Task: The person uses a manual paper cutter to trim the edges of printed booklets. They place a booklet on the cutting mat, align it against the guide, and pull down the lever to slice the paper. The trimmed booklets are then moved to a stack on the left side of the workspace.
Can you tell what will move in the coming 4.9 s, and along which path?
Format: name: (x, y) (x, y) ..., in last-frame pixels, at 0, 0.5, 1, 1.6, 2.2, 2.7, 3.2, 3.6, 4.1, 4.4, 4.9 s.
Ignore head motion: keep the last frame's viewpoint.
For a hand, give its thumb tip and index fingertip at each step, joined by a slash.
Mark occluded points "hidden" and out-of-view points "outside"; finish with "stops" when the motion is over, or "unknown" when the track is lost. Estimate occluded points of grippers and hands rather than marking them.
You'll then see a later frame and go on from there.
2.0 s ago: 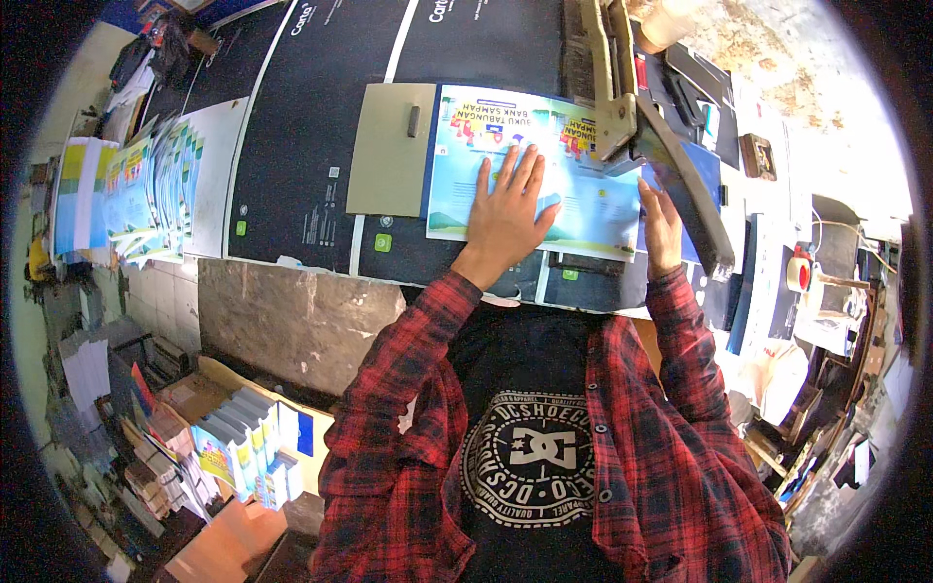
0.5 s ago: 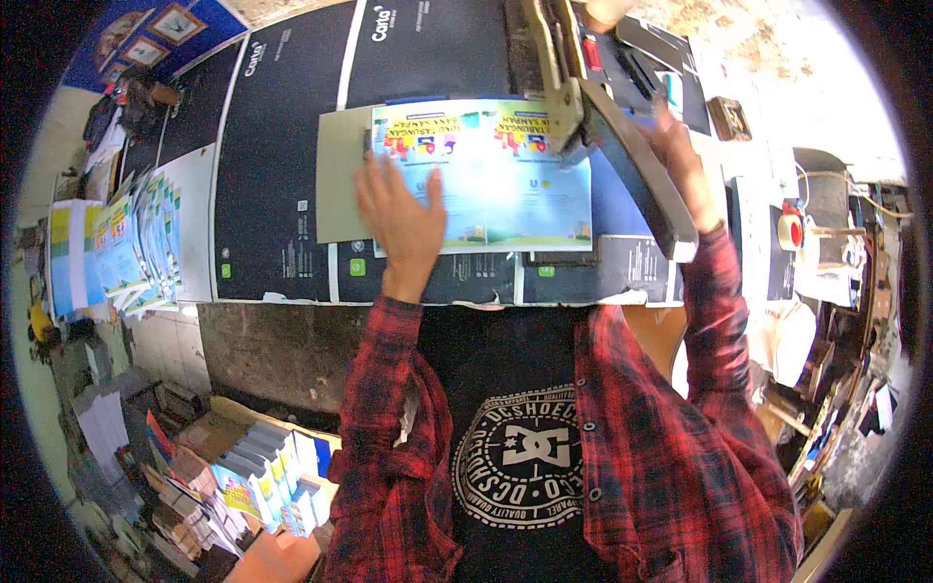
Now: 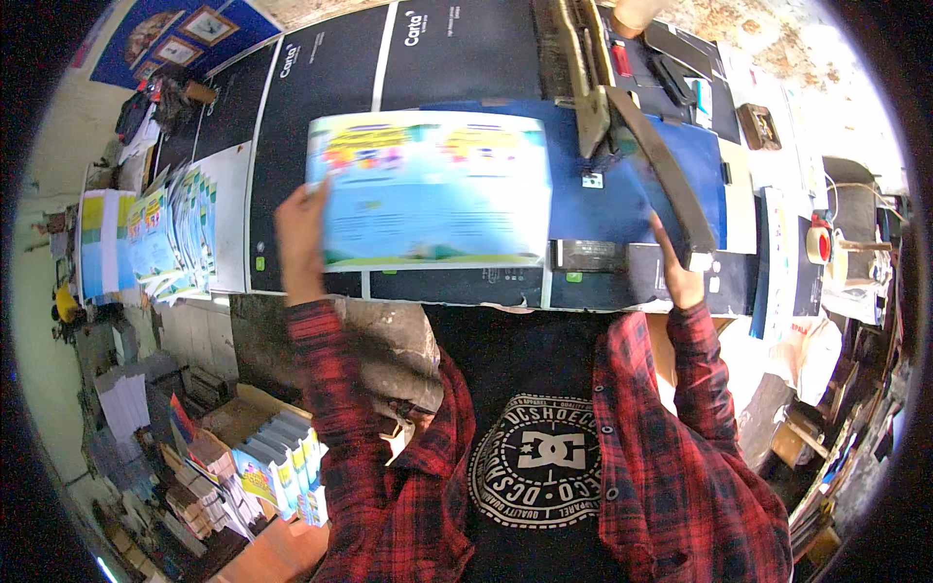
light blue printed booklet: (432, 189) (271, 228) (274, 238) stops
light blue printed booklet: (780, 265) (780, 265) (776, 254) (758, 257) (650, 228) (654, 197) (657, 194) (653, 186) (653, 188) (648, 186) (646, 185)
left hand: (330, 179)/(335, 184) (202, 242)/(189, 252) (316, 283)/(301, 226) (683, 298)/(681, 230) (575, 216)/(575, 214) (559, 171)/(563, 165) (545, 162)/(541, 158) (561, 163)/(565, 167) (580, 163)/(581, 173) (588, 202)/(571, 163) (596, 217)/(579, 175)
right hand: (654, 231)/(676, 193) (773, 278)/(792, 278) (763, 264)/(787, 267) (778, 271)/(778, 287) (650, 167)/(663, 160) (628, 185)/(653, 159) (634, 176)/(660, 148) (623, 172)/(654, 140) (613, 175)/(637, 141) (612, 174)/(627, 137) (703, 124)/(715, 87)

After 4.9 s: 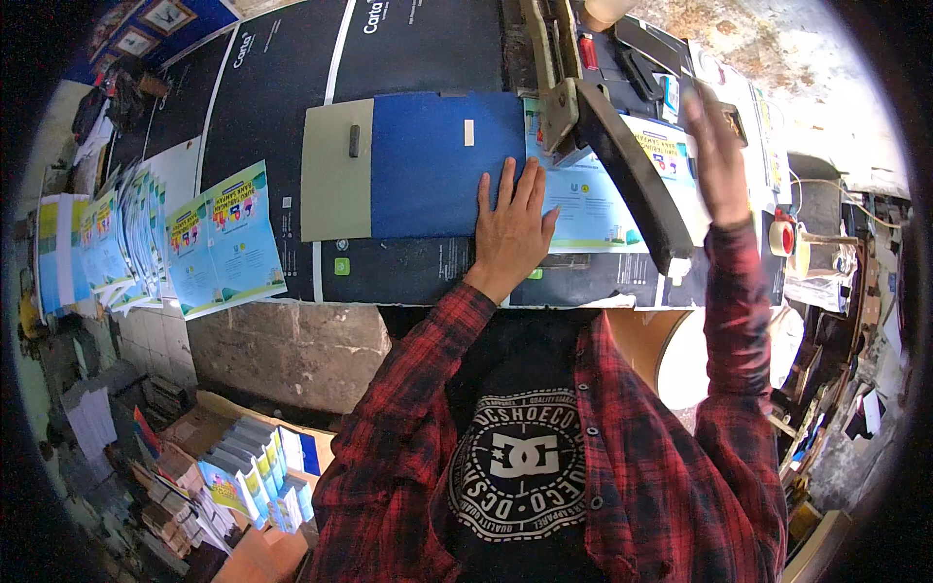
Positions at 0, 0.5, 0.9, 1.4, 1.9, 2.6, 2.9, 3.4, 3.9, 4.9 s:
long brown metal lever handle: (636, 175) (601, 178) (614, 177) (616, 164) stops
small silver staple strip: hidden hidden hidden hidden hidden (680, 98) (707, 95) (579, 53) (558, 66) hidden
left hand: (556, 212)/(539, 169) (555, 211)/(539, 167) (554, 213)/(536, 171) (545, 210)/(531, 168) (421, 288)/(408, 258) (531, 14)/(528, 5) (533, 18)/(532, 18) outside outside outside
right hand: (673, 120)/(687, 83) (546, 212)/(599, 140) (589, 191)/(604, 121) (650, 192)/(658, 180) (665, 125)/(659, 115) (687, 110)/(681, 97) (709, 100)/(705, 91) (597, 65)/(595, 54) (571, 73)/(571, 62) (576, 76)/(566, 60)

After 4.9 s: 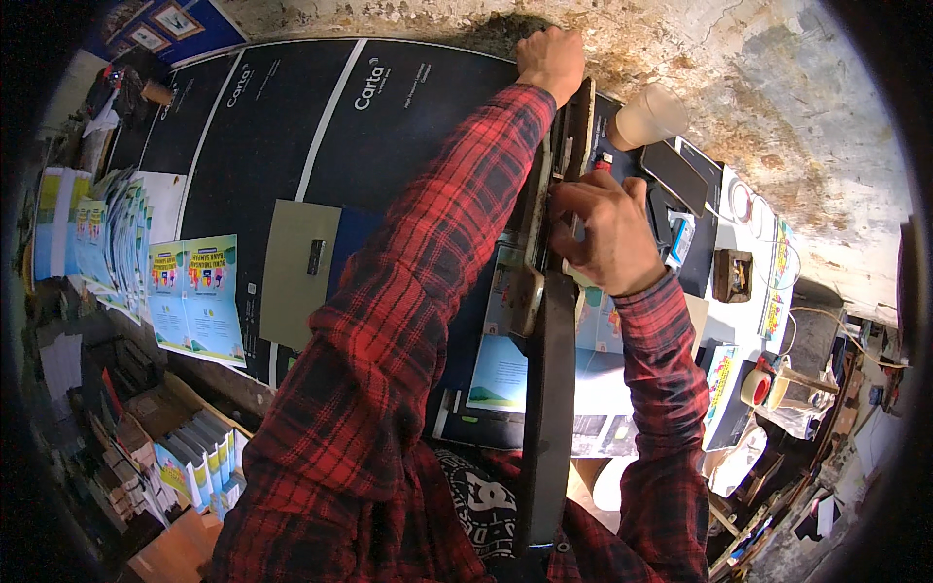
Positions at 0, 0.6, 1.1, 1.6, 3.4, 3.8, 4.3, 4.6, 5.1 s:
long brown metal lever handle: (551, 408) (551, 408) (551, 408) (551, 408) (551, 408) (551, 408) (556, 399) (552, 405) (548, 441)
small silver staple strip: hidden (621, 357) (609, 357) (606, 228) hidden hidden hidden hidden hidden
left hand: (570, 52)/(565, 51) (563, 41)/(556, 47) (568, 43)/(561, 46) (582, 44)/(577, 45) (574, 53)/(572, 45) (580, 56)/(572, 38) (592, 61)/(580, 40) (613, 110)/(580, 90) (528, 98)/(497, 61)
right hand: (569, 234)/(564, 214) (617, 383)/(624, 370) (612, 369)/(628, 356) (635, 247)/(637, 237) (563, 210)/(552, 186) outside/(537, 548) (464, 503)/(509, 547) (478, 495)/(510, 539) (545, 550)/(581, 518)

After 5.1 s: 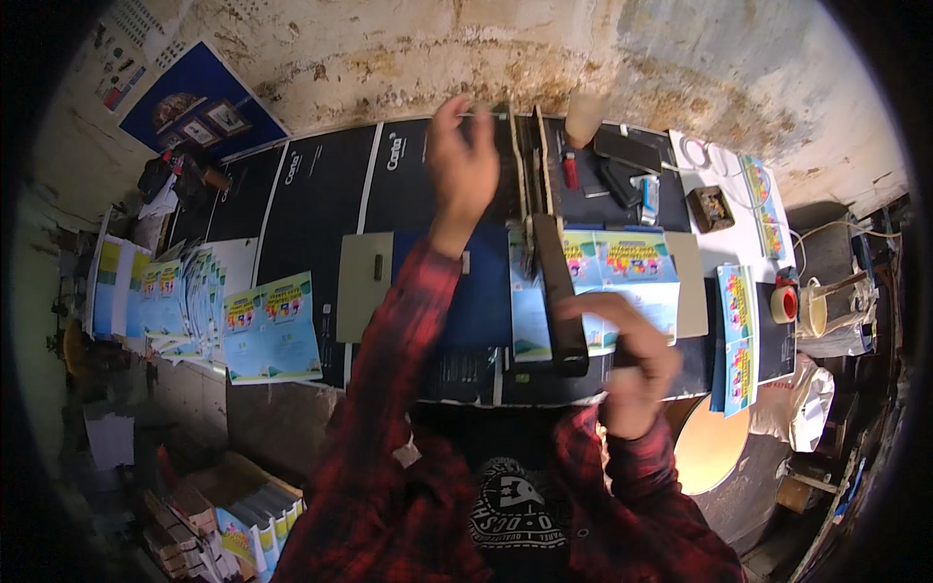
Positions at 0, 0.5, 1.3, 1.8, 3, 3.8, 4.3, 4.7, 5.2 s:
long brown metal lever handle: (560, 294) (560, 294) (560, 294) (560, 294) (560, 294) (555, 294) (568, 299) (558, 292) (593, 286)
left hand: (484, 119)/(466, 108) (514, 286)/(509, 298) (508, 289)/(512, 290) (509, 286)/(510, 293) (525, 303)/(509, 282) (539, 327)/(519, 286) (540, 324)/(522, 282) (539, 322)/(522, 281) (540, 323)/(536, 286)
right hand: (576, 350)/(592, 316) (564, 298)/(586, 260) (556, 293)/(582, 259) (553, 292)/(581, 254) (561, 292)/(570, 253) (512, 266)/(548, 210) (533, 317)/(553, 263) (512, 333)/(559, 277) (639, 267)/(655, 248)

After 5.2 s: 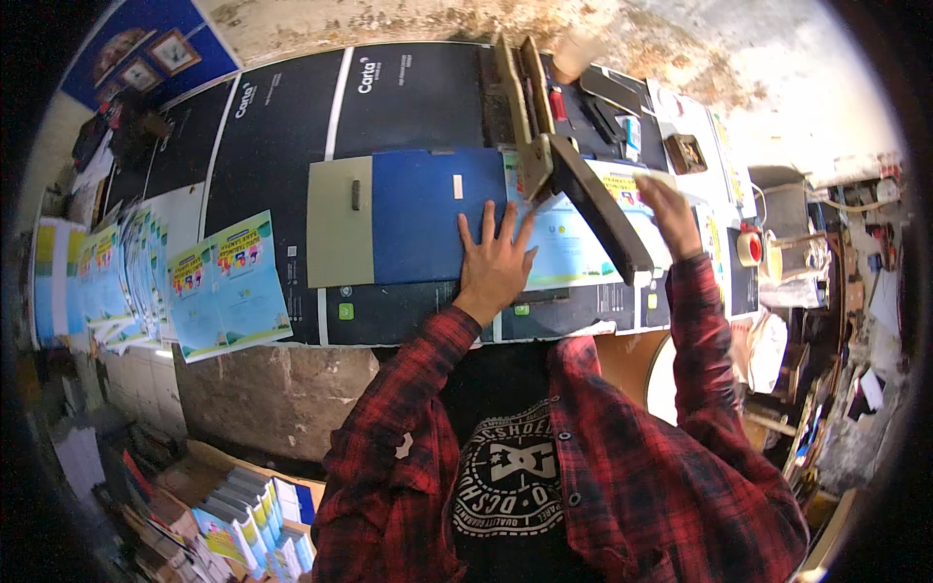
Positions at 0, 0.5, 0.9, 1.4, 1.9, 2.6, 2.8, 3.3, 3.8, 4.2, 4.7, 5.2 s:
light blue printed booklet: (595, 222) (568, 221) (555, 219) (551, 221) (550, 221) (522, 230) (492, 228) (500, 222) (502, 226) (506, 225) (502, 220) (493, 218)
long brown metal lever handle: (601, 208) (601, 208) (601, 208) (588, 211) (583, 217) (606, 216) (606, 216) (606, 216) (606, 216) (579, 218) (601, 210) (624, 196)
left hand: (535, 252)/(531, 214) (509, 251)/(510, 217) (522, 253)/(506, 212) (520, 254)/(504, 211) (519, 254)/(502, 213) (430, 219)/(429, 225) (384, 220)/(384, 228) (405, 209)/(389, 200) (509, 263)/(482, 219) (512, 263)/(485, 220) (509, 259)/(481, 217) (498, 258)/(470, 218)
right hand: (639, 197)/(647, 183) (607, 232)/(635, 203) (602, 227)/(619, 203) (537, 222)/(578, 160) (558, 236)/(571, 176) (556, 260)/(567, 209) (514, 260)/(523, 207) (528, 243)/(554, 199) (592, 194)/(589, 159) (529, 248)/(573, 179) (607, 191)/(588, 163) (581, 213)/(593, 200)

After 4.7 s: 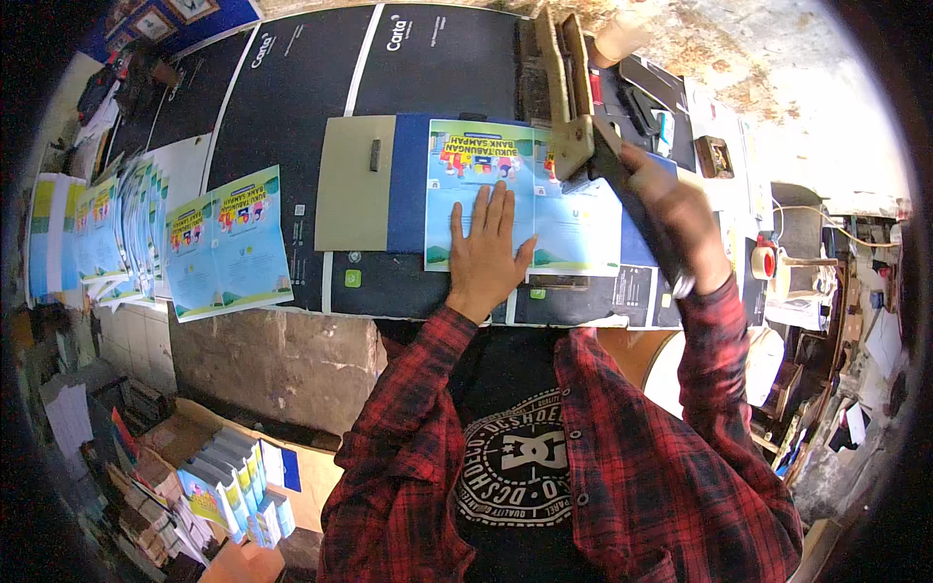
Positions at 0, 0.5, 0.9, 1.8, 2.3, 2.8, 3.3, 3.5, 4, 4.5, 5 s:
light blue printed booklet: (528, 198) (516, 195) (486, 189) (491, 191) (488, 207) (225, 248) (251, 244) stops
light blue printed booklet: (729, 283) (729, 283) (729, 283) (729, 283) (729, 283) (729, 283) (718, 272) (718, 273) (725, 276) (615, 289) (582, 244)
long brown metal lever handle: (641, 204) (661, 193) (661, 193) (606, 204) (647, 210) stops
left hand: (533, 240)/(509, 192) (522, 237)/(497, 192) (492, 230)/(467, 186) (466, 223)/(438, 183) (408, 190)/(386, 191) (141, 277)/(132, 261) (182, 240)/(175, 214) (208, 268)/(193, 214) (618, 394)/(643, 345) (546, 295)/(542, 284) (472, 225)/(474, 214)
right hand: (652, 186)/(634, 154) (609, 202)/(621, 191) (615, 192)/(617, 182) (560, 249)/(596, 184) (586, 242)/(604, 211) (633, 274)/(653, 243) (705, 291)/(732, 291) (703, 290)/(730, 291) (733, 288)/(732, 297) (613, 242)/(622, 235) (566, 224)/(589, 197)

